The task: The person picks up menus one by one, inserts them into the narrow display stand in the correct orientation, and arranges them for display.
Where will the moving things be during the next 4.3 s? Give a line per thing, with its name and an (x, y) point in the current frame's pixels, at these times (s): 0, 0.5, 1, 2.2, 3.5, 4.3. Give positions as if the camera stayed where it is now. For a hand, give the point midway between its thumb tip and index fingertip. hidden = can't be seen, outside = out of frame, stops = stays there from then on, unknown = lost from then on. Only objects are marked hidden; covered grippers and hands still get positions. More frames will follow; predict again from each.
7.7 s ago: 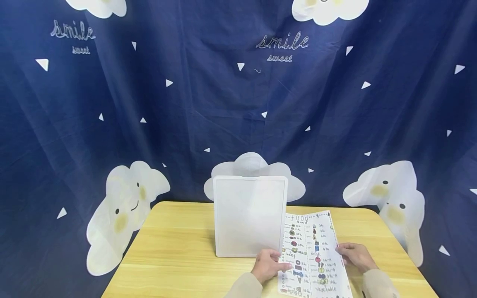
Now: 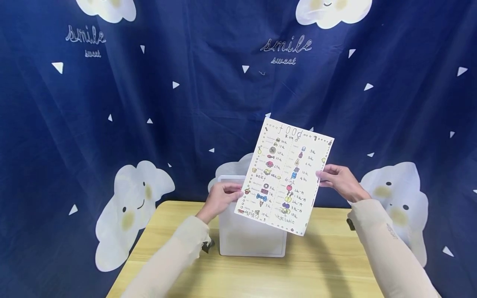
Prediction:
hand-drawn paper food menu: (285, 175) (282, 170) (278, 162) (271, 144) (267, 128) (268, 124)
left hand: (242, 192) (237, 186) (231, 176) (223, 162) (217, 148) (218, 145)
right hand: (316, 175) (313, 172) (309, 166) (300, 149) (300, 129) (300, 129)

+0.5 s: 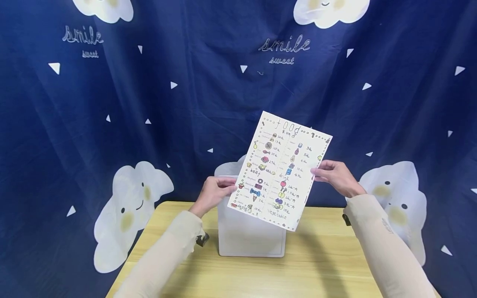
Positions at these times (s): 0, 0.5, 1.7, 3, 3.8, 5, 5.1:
hand-drawn paper food menu: (280, 170) (276, 162) (269, 144) (265, 128) (266, 124) stops
left hand: (236, 186) (230, 177) (222, 162) (216, 148) stops
right hand: (312, 172) (308, 166) (299, 149) (298, 129) stops

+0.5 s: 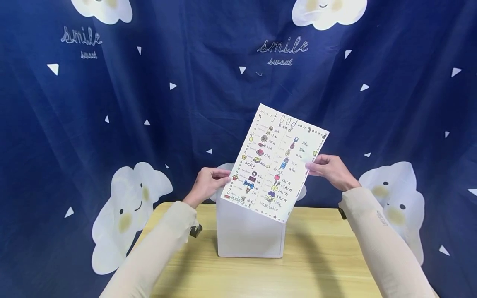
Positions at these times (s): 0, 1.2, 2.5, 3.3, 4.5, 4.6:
hand-drawn paper food menu: (275, 162) (268, 145) (264, 128) (265, 125) stops
left hand: (229, 177) (221, 163) (215, 149) stops
right hand: (306, 166) (297, 150) (297, 130) stops

